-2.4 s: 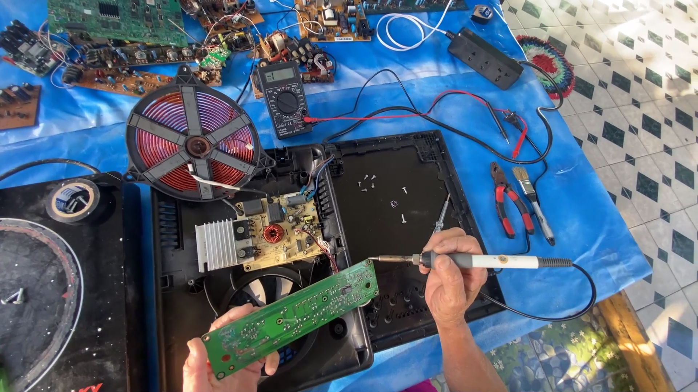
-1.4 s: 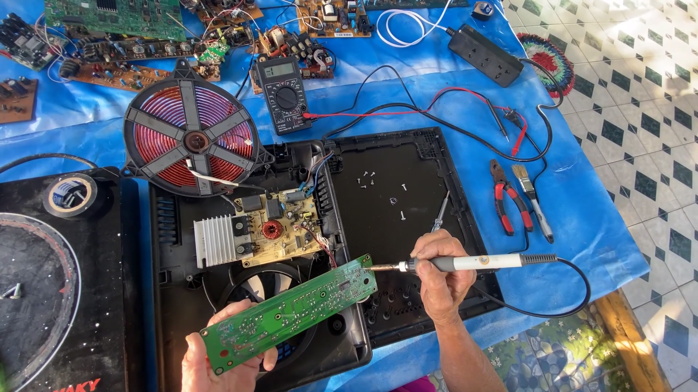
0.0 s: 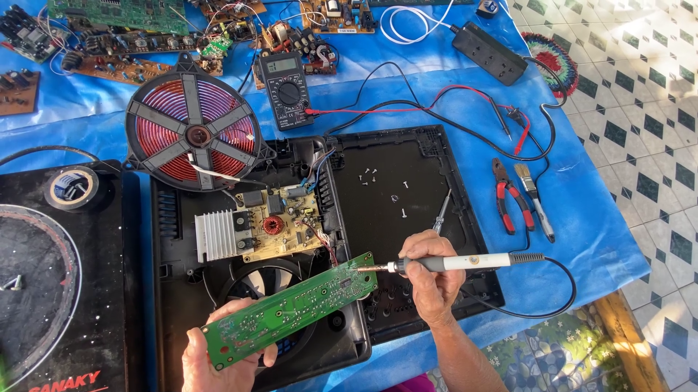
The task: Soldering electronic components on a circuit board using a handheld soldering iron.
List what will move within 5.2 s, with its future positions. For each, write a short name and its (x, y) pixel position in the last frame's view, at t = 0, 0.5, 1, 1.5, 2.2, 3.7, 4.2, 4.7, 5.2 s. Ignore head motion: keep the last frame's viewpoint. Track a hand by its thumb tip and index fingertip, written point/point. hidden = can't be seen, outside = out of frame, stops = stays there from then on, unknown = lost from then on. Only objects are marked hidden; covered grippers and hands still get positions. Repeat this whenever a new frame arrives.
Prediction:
long green circuit board: (291, 310) (291, 310) (290, 310) (290, 309) (292, 307) (296, 287) stops
left hand: (192, 326)/(252, 307) (192, 327)/(254, 308) (193, 326)/(252, 306) (192, 327)/(251, 303) (196, 323)/(252, 299) (206, 279)/(251, 280) stops

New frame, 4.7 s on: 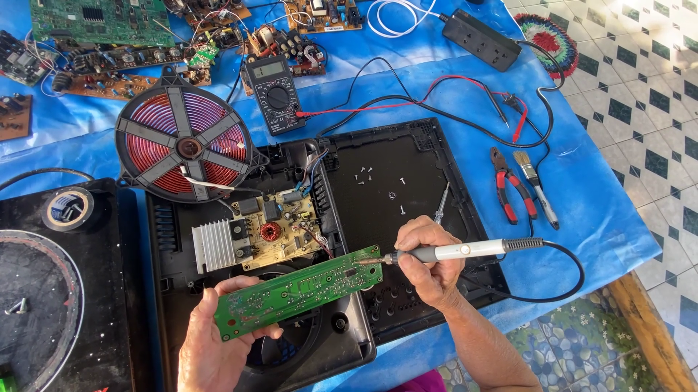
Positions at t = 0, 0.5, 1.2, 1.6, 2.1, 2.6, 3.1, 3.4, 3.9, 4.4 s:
long green circuit board: (299, 292) (298, 292) (302, 290) (306, 284) (305, 285) (305, 282) (303, 282) (306, 279) (308, 282) (306, 286)
white and grey soldering iron: (448, 252) (448, 255) (448, 267) (460, 261) (445, 236) (452, 229) (446, 227) (446, 227) (452, 226) (447, 238)
left hand: (208, 289)/(255, 287) (206, 287)/(258, 287) (226, 274)/(276, 275) (226, 260)/(277, 273) (229, 264)/(274, 271) (229, 262)/(273, 270) (227, 268)/(271, 273) (223, 266)/(270, 271) (220, 265)/(266, 272) (216, 265)/(262, 273)
right hand: (403, 253)/(404, 248) (400, 257)/(401, 250) (398, 270)/(397, 269) (424, 243)/(412, 266) (402, 252)/(404, 234) (408, 237)/(408, 230) (409, 235)/(407, 230) (414, 233)/(411, 226) (418, 231)/(416, 225) (404, 243)/(406, 236)

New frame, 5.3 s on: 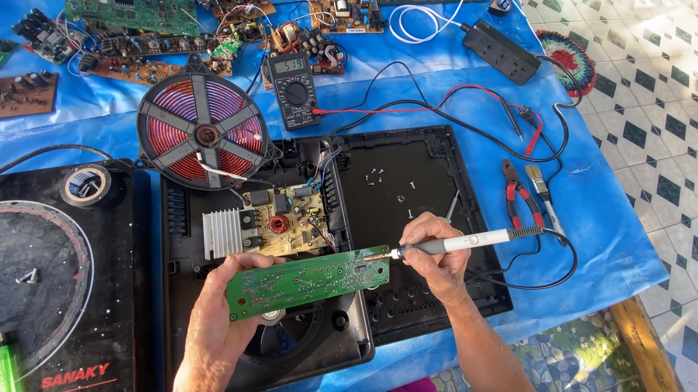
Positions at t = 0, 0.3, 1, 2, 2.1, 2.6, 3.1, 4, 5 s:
white and grey soldering iron: (452, 244) (450, 245) (450, 246) (443, 247) (441, 248) (442, 247) (440, 248) (444, 237) (430, 248)
right hand: (408, 249)/(410, 241) (407, 251)/(411, 242) (408, 250)/(410, 243) (402, 252)/(404, 246) (399, 253)/(402, 247) (402, 251)/(403, 245) (399, 253)/(401, 246) (445, 231)/(416, 245) (400, 255)/(397, 250)

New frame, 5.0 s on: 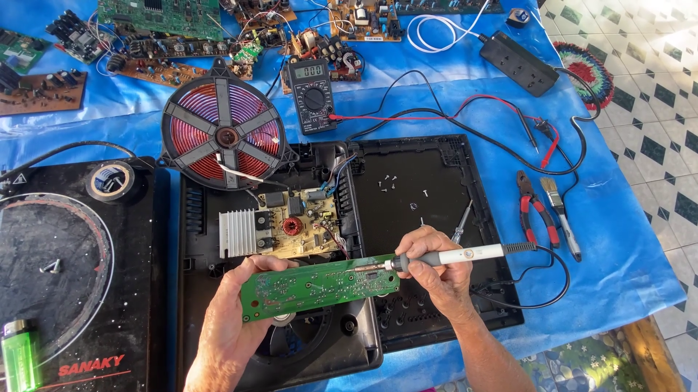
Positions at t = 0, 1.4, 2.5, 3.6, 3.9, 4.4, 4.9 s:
white and grey soldering iron: (444, 257) (433, 261) (423, 266) (412, 272) (410, 272) (395, 277) (395, 276)
right hand: (413, 263)/(410, 258) (405, 266)/(402, 260) (395, 272)/(393, 265) (386, 280)/(383, 268) (386, 280)/(381, 270) (371, 287)/(369, 274) (371, 285)/(370, 271)

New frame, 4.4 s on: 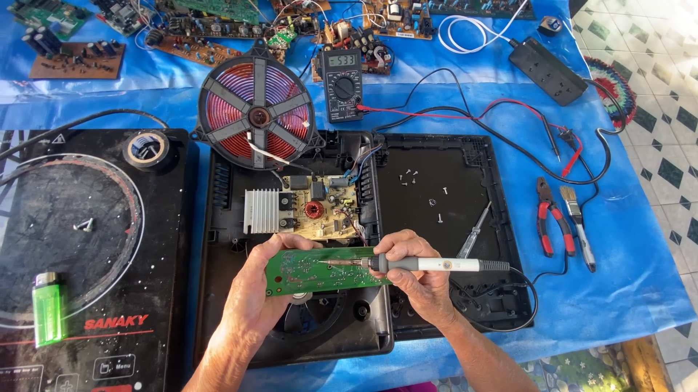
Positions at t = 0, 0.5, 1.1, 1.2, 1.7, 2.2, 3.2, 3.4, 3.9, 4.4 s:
long green circuit board: (336, 269) (336, 270) (338, 270) (339, 270) (337, 263) (336, 265) (313, 264) stops
white and grey soldering iron: (414, 264) (415, 263) (414, 267) (424, 263) (490, 242) (500, 234) (492, 229) (488, 232) (497, 237) (498, 240)
left hand: (280, 236)/(306, 252) (279, 237)/(303, 252) (278, 237)/(304, 253) (278, 237)/(302, 252) (262, 234)/(289, 244) (261, 235)/(288, 247) (221, 241)/(252, 248) (223, 240)/(254, 248) (227, 239)/(260, 249) (228, 240)/(261, 250)
right hand: (391, 271)/(389, 259) (390, 269)/(390, 256) (389, 273)/(385, 263) (401, 268)/(398, 256) (471, 239)/(469, 232) (480, 229)/(478, 223) (464, 232)/(469, 218) (455, 234)/(464, 221) (462, 238)/(468, 225) (462, 241)/(469, 226)

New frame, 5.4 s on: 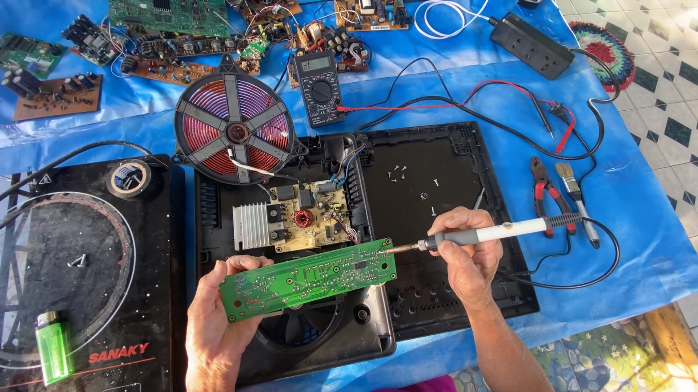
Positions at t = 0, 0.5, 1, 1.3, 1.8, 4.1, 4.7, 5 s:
long green circuit board: (309, 279) (309, 280) (309, 281) (309, 280) (320, 281) (322, 292) stops
left hand: (220, 260)/(252, 267) (220, 261)/(254, 266) (219, 261)/(254, 268) (219, 261)/(252, 268) (243, 263)/(270, 264) unknown
right hand: (444, 240)/(450, 225) (440, 243)/(447, 227) (435, 247)/(441, 231) (437, 245)/(443, 230) (439, 240)/(445, 227) (435, 236)/(443, 230) (437, 240)/(433, 226) (435, 246)/(437, 231)

